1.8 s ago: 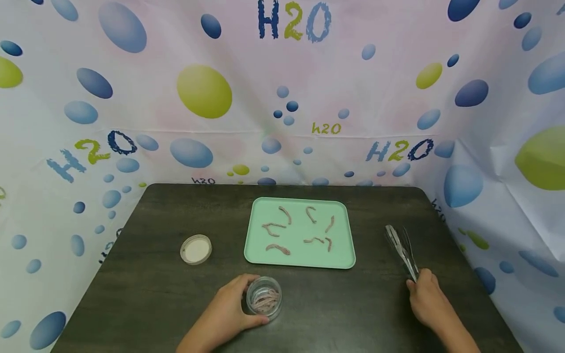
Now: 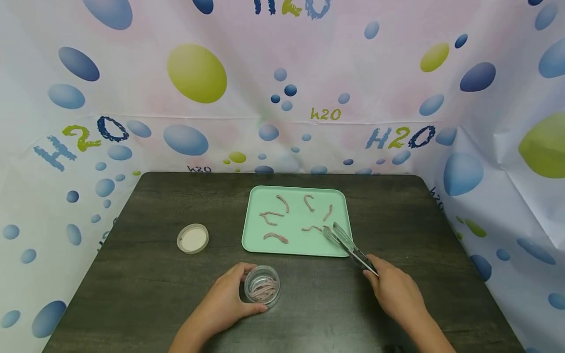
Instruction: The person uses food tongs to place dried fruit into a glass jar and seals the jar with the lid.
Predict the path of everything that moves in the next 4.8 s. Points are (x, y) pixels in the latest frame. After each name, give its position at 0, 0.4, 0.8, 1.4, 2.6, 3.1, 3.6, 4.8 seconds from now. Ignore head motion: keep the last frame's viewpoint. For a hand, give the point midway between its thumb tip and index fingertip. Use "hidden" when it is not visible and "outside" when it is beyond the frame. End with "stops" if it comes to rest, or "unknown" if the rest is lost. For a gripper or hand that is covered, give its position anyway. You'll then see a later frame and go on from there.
metal food tongs: (352, 249) (352, 248) (354, 246) (354, 248) (309, 280) (299, 291) (304, 283) (340, 245)
pink dried fruit strip: (327, 231) (327, 230) (328, 228) (325, 229) (272, 262) (266, 276) stops
right hand: (365, 267) (367, 266) (370, 265) (371, 268) (332, 300) (324, 309) (326, 302) (357, 263)

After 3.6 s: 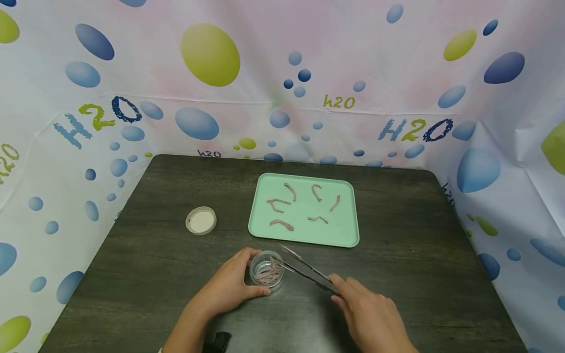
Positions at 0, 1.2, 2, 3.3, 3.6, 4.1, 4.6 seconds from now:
metal food tongs: (309, 272) (347, 237) (349, 238) (352, 240) (348, 241) (329, 253) (318, 263)
pink dried fruit strip: (318, 219) (318, 219) (318, 219) (317, 220) (313, 222) (289, 241) (276, 249)
right hand: (329, 291) (363, 255) (363, 255) (366, 256) (364, 259) (351, 269) (341, 278)

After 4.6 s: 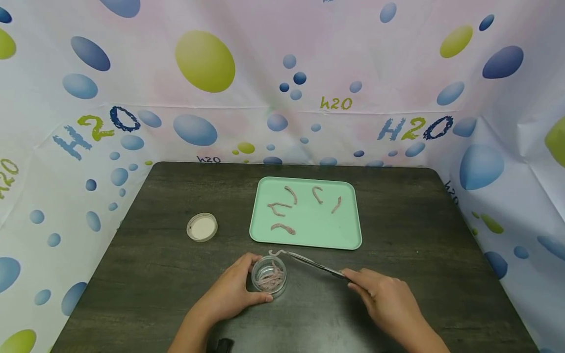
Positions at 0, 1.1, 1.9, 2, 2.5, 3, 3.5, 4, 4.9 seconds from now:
metal food tongs: (320, 267) (313, 277) (330, 253) (331, 251) (329, 245) (322, 244) (321, 244) (321, 245) (325, 244)
pink dried fruit strip: (277, 253) (275, 269) hidden hidden hidden hidden hidden hidden hidden
right hand: (344, 281) (338, 290) (346, 267) (348, 265) (345, 259) (339, 258) (338, 256) (336, 258) (342, 258)

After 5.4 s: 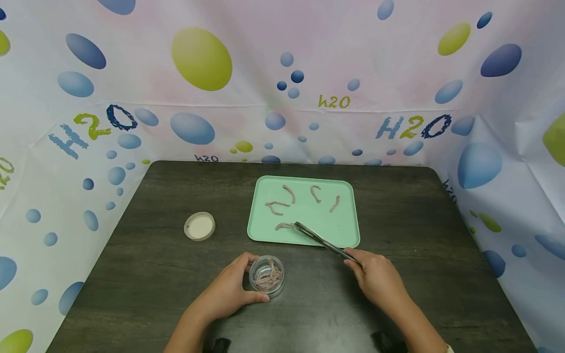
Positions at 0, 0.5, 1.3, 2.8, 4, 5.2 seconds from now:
metal food tongs: (327, 244) (330, 246) (331, 262) (313, 286) (326, 267) (352, 230)
pink dried fruit strip: (287, 225) (289, 226) (282, 239) (266, 273) hidden hidden
right hand: (344, 258) (349, 261) (352, 277) (338, 300) (339, 284) (365, 251)

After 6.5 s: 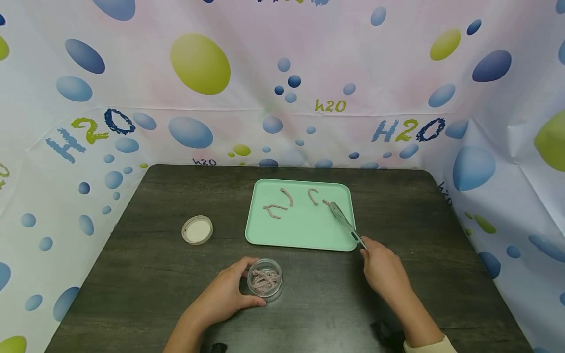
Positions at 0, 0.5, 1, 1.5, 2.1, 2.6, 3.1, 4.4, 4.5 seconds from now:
metal food tongs: (349, 227) (356, 228) (362, 230) (364, 232) (351, 243) (330, 265) (320, 282) (321, 275) (323, 274)
pink dried fruit strip: (328, 204) (332, 205) (335, 204) (334, 204) (314, 211) (283, 237) (268, 260) (262, 269) (262, 269)
right hand: (363, 247) (368, 248) (373, 250) (377, 254) (365, 265) (345, 286) (335, 303) (335, 293) (336, 292)

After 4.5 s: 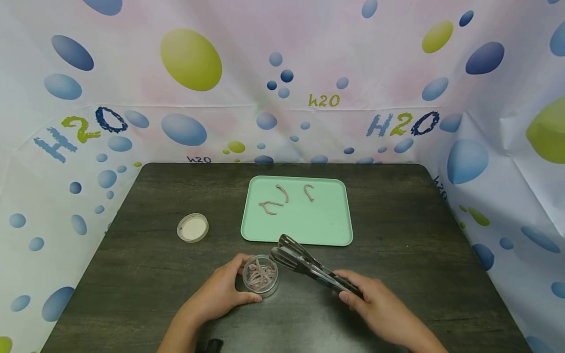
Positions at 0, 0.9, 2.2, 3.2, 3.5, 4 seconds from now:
metal food tongs: (318, 270) (332, 241) (331, 219) (331, 214) (333, 214) (336, 217)
right hand: (331, 287) (343, 257) (343, 235) (343, 230) stops

